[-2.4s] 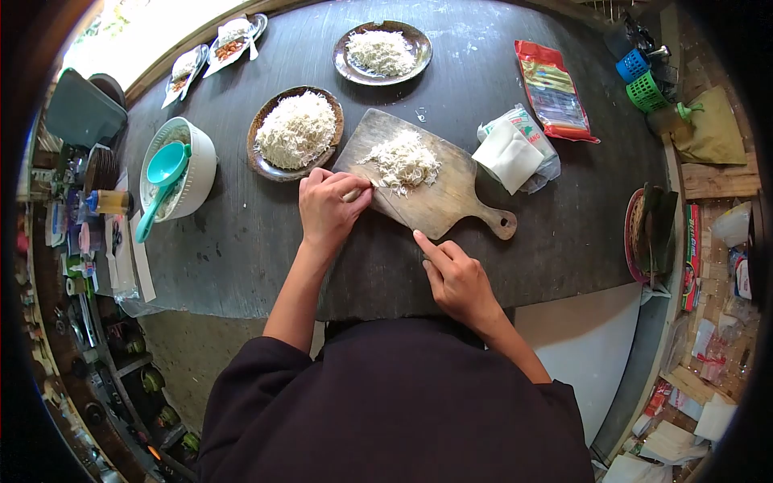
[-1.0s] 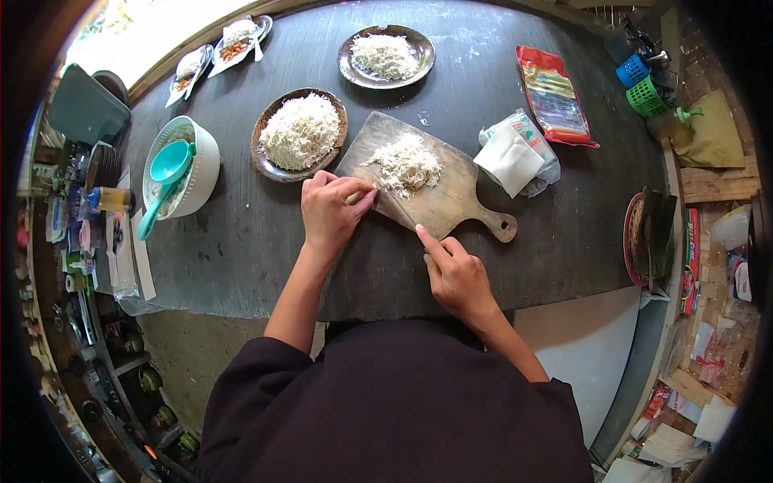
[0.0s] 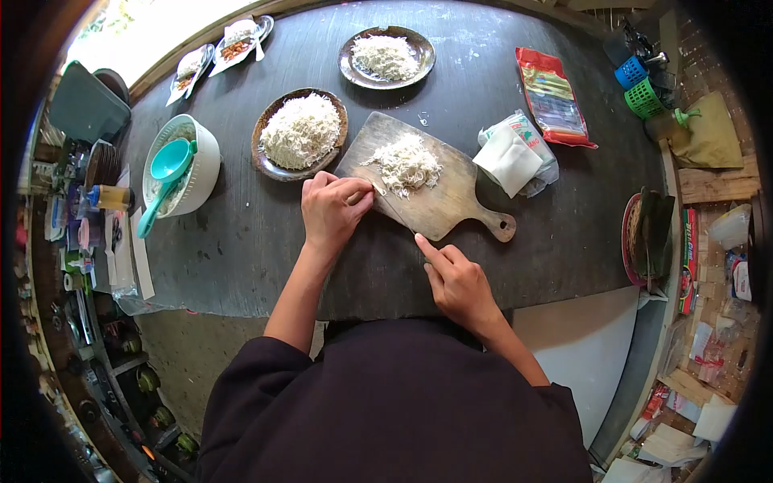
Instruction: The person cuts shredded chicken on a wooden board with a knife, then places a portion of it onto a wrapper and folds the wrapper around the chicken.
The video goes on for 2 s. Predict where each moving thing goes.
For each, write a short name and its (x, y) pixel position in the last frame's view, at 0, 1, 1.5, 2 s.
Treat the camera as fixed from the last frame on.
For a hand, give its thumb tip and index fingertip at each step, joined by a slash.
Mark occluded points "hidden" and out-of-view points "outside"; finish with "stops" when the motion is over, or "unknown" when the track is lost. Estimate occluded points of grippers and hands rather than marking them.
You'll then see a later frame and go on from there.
right hand: (428, 267)/(417, 235) (418, 262)/(410, 233) (420, 271)/(412, 239) (440, 251)/(428, 220)

